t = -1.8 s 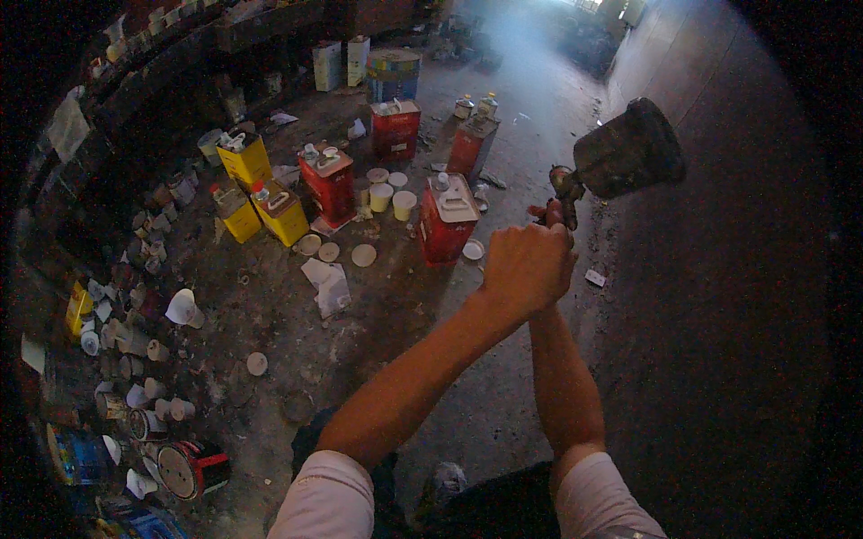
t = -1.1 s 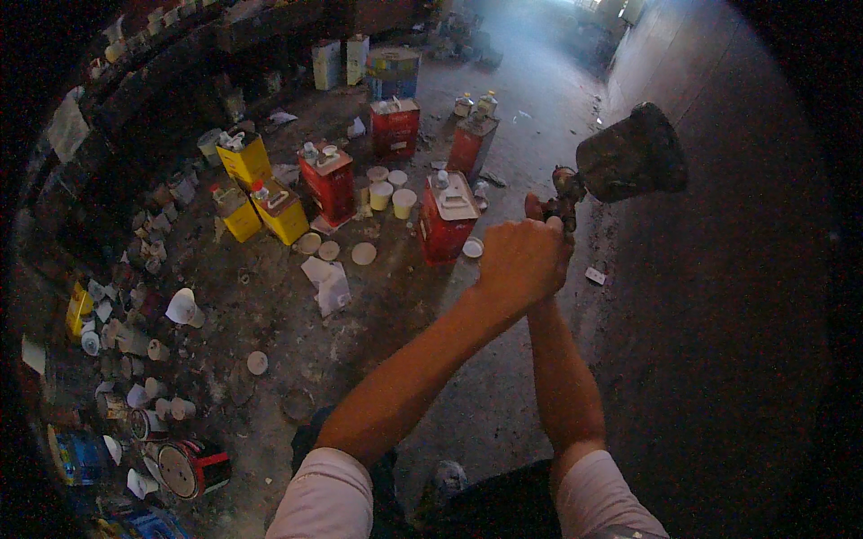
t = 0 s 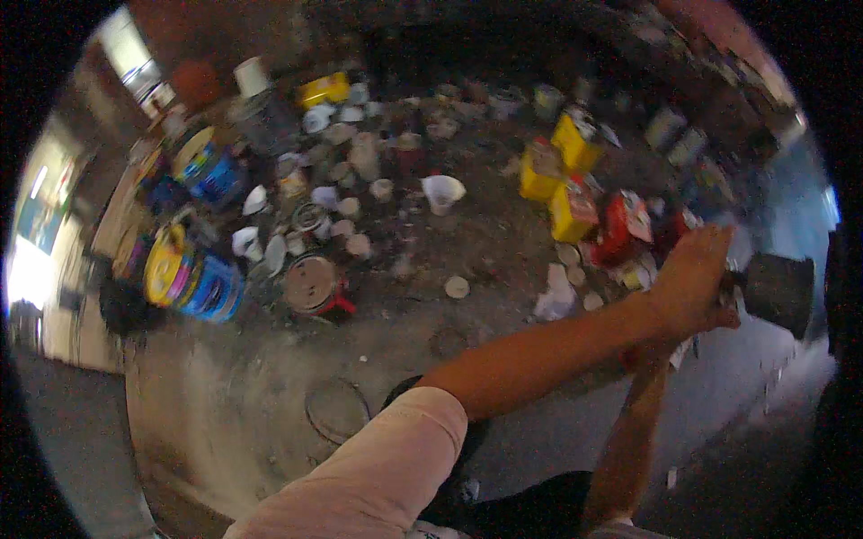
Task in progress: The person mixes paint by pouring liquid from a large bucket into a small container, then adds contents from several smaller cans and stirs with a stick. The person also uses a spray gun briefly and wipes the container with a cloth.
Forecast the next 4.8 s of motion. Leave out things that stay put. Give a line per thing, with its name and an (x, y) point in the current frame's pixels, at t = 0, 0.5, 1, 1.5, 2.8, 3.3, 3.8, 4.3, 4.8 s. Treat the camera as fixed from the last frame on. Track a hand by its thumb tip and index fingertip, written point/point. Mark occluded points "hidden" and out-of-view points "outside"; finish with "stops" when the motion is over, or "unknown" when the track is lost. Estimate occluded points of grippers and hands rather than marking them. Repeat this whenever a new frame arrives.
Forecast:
spray gun with grey paint cup: (766, 291) (166, 106) (79, 200) (129, 188) (185, 168) (184, 158) (136, 210) (118, 306) (174, 337)
dark round spray cup lid: (804, 298) (138, 80) (58, 174) (108, 147) (232, 135) (228, 145) (233, 182) (296, 268) (273, 277)
left hand: (720, 315)/(723, 232) (187, 111)/(133, 111) (101, 203)/(78, 199) (131, 202)/(124, 180) (171, 183)/(175, 161) (170, 170)/(176, 148) (141, 223)/(133, 211) (137, 309)/(117, 306) (184, 337)/(164, 344)

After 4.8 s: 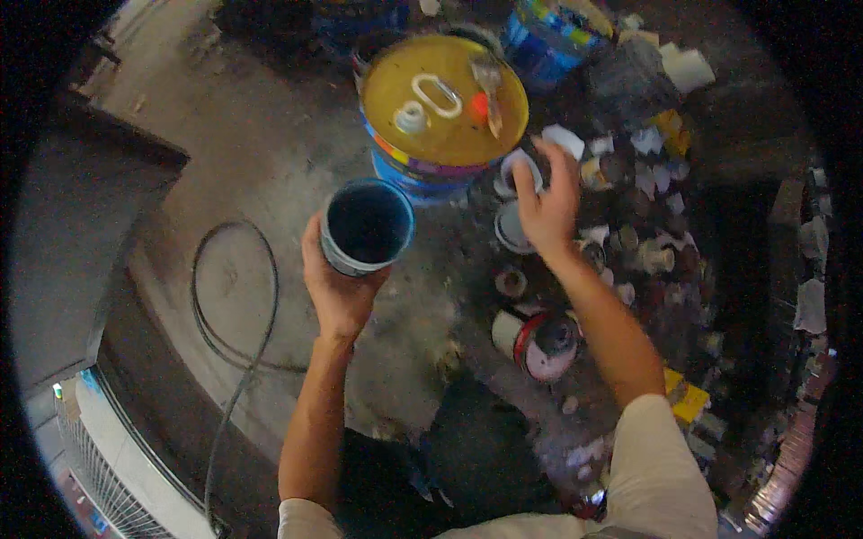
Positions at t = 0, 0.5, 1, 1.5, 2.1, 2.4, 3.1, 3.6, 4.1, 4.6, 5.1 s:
spray gun with grey paint cup: (365, 229) (300, 219) (323, 208) (316, 236) (323, 247) (322, 241) (315, 242) (302, 241) (341, 285) (340, 211) (460, 243)
large blue drum with yellow top and spout: (440, 115) (437, 113) (438, 109) (403, 114) (385, 155) (373, 163) (376, 156) (357, 173) (443, 108) (427, 125) (427, 125)
paintbrush with wooden handle: (489, 89) (487, 53) (433, 38) (347, 79) (305, 202) (303, 191) (298, 197) (312, 138) (430, 46) (466, 26) (504, 256)
small red cap: (479, 106) (453, 111) (426, 116) (396, 123) hidden hidden hidden (345, 192) (397, 149) (450, 112) (450, 112)
left hand: (389, 259)/(331, 212) (324, 257)/(265, 216) (336, 251)/(283, 206) (326, 276)/(286, 236) (322, 278)/(303, 245) (322, 271)/(301, 242) (314, 273)/(293, 243) (315, 272)/(272, 244) (353, 299)/(293, 274) (353, 241)/(299, 203) (442, 267)/(434, 218)
right hand: (512, 173)/(534, 152) (489, 69)/(501, 72) (434, 58)/(456, 53) (364, 105)/(379, 111) (313, 219)/(330, 216) (311, 208)/(326, 209) (304, 214)/(319, 213) (322, 158)/(335, 164) (428, 66)/(446, 64) (456, 48)/(470, 53) (483, 254)/(490, 247)

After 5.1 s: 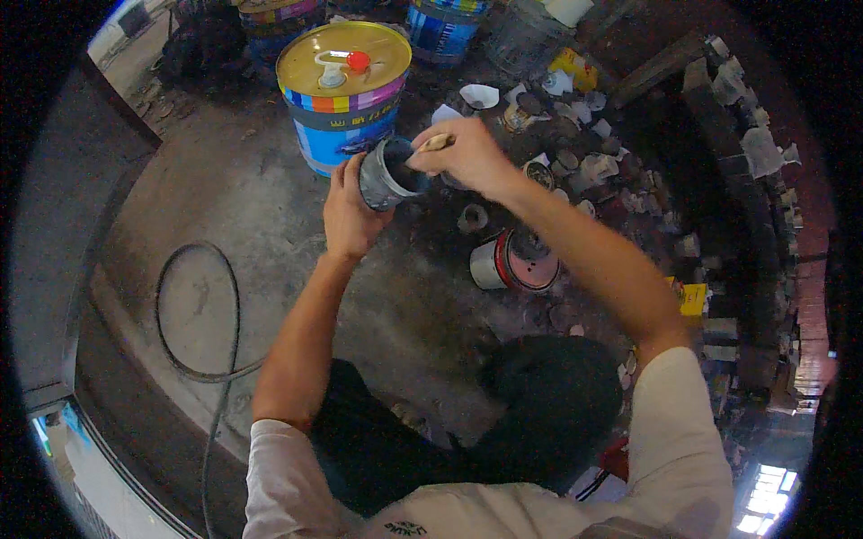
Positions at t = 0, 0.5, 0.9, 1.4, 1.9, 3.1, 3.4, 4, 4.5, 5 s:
spray gun with grey paint cup: (391, 172) (389, 187) (384, 215) (381, 215) (386, 223) (380, 225) (370, 225) (365, 235) (366, 231) (370, 227)
paintbrush with wooden handle: (426, 148) (413, 154) (416, 192) (421, 201) (432, 193) (420, 203) (416, 197) (408, 202) (404, 194) (409, 204)
left hand: (383, 206)/(359, 154) (384, 218)/(363, 170) (379, 237)/(366, 191) (373, 243)/(360, 198) (375, 247)/(363, 205) (371, 255)/(360, 207) (373, 258)/(347, 214) (371, 269)/(348, 222) (377, 269)/(358, 224) (377, 259)/(351, 220)
right hand: (410, 160)/(417, 158) (403, 165)/(402, 159) (416, 182)/(416, 184) (418, 191)/(418, 194) (427, 194)/(425, 195) (413, 212)/(413, 204) (413, 199)/(414, 201) (416, 190)/(416, 198) (402, 197)/(404, 193) (403, 207)/(406, 206)

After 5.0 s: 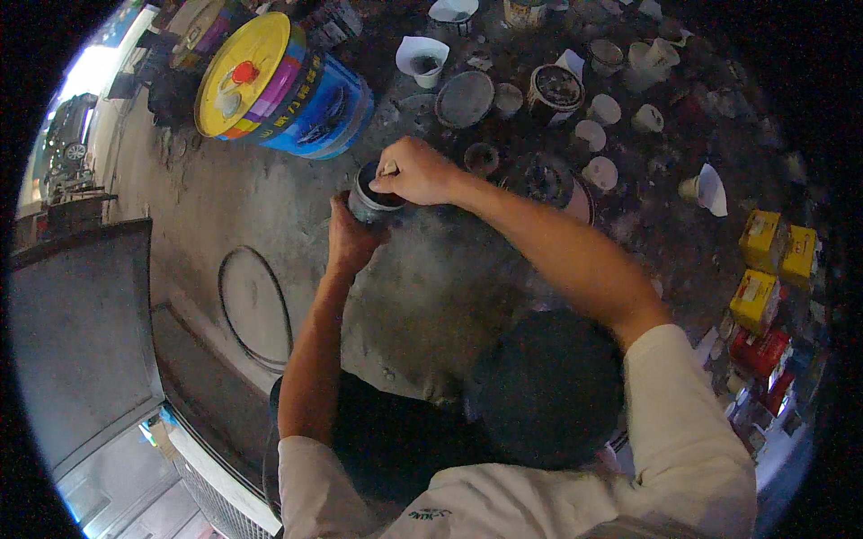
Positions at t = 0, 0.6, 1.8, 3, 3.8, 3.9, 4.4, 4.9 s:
spray gun with grey paint cup: (374, 197) (366, 196) (375, 182) (377, 184) (369, 173) (372, 171) (353, 201) (375, 179)
paintbrush with wooden handle: (386, 172) (379, 170) (406, 151) (376, 135) (402, 151) (419, 129) (424, 77) (517, 52)
left hand: (389, 230)/(352, 195) (385, 233)/(358, 193) (394, 218)/(348, 185) (395, 219)/(358, 180) (381, 208)/(335, 179) (382, 207)/(334, 178) (375, 215)/(310, 191) (392, 211)/(332, 177)
right hand: (374, 181)/(386, 173) (368, 164)/(384, 157) (395, 125)/(412, 137) (387, 104)/(400, 113) (401, 120)/(414, 127) (407, 111)/(420, 116) (454, 58)/(457, 57) (510, 26)/(530, 34)

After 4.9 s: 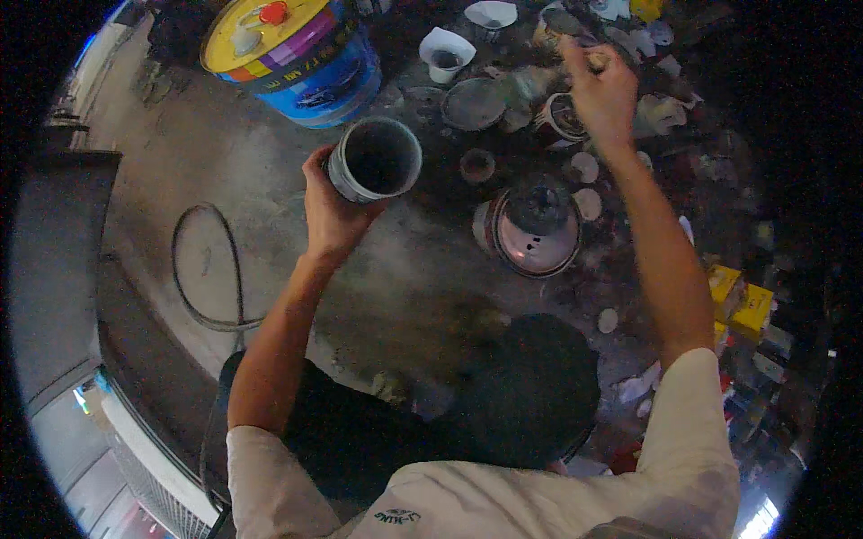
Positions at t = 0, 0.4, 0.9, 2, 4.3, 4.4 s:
spray gun with grey paint cup: (375, 160) (397, 157) (318, 128) (386, 156) (435, 164) (435, 164)
dark round spray cup lid: (537, 206) (536, 206) (545, 137) (467, 149) (492, 152) (492, 152)
paintbrush with wooden handle: (550, 75) hidden hidden (441, 103) (493, 122) (489, 127)
left hand: (383, 197)/(331, 147) (398, 193)/(352, 145) (340, 166)/(286, 136) (388, 194)/(346, 148) (405, 184)/(414, 143) (406, 185)/(414, 144)
right hand: (557, 51)/(570, 64) (530, 203)/(557, 155) (532, 165)/(554, 118) (497, 163)/(489, 150) (479, 136)/(491, 137) (480, 133)/(493, 135)

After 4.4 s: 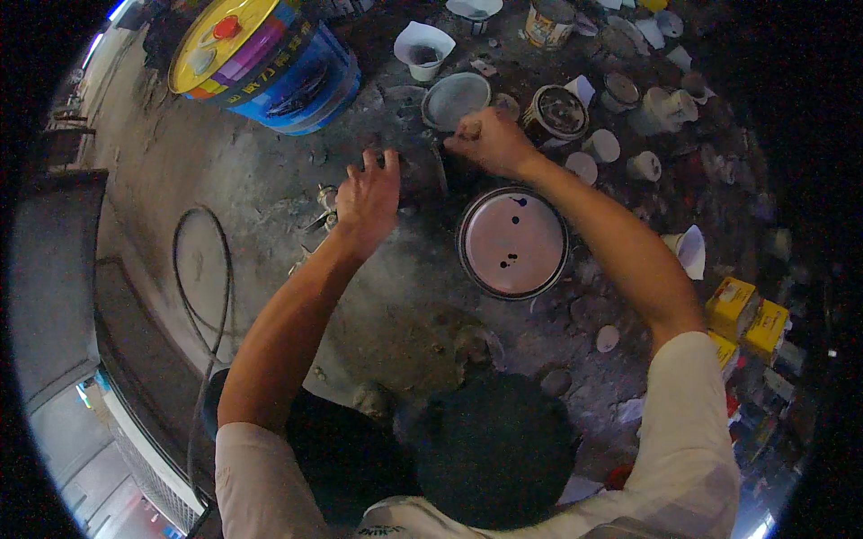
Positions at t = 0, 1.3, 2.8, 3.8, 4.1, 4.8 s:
spray gun with grey paint cup: (409, 175) (275, 137) (72, 188) (55, 161) (55, 160) (75, 163)
dark round spray cup lid: (460, 162) (432, 127) outside (115, 38) (118, 39) (165, 46)
paintbrush with wooden handle: (471, 131) (482, 100) outside (148, 31) (145, 37) (169, 65)
left hand: (379, 199)/(384, 156) (281, 195)/(231, 150) (92, 182)/(81, 170) (63, 153)/(52, 162) (63, 146)/(56, 159) (81, 154)/(79, 162)
right hand: (454, 139)/(470, 140) (442, 112)/(462, 114) outside (119, 30)/(124, 28) (122, 34)/(125, 32) (167, 43)/(165, 47)

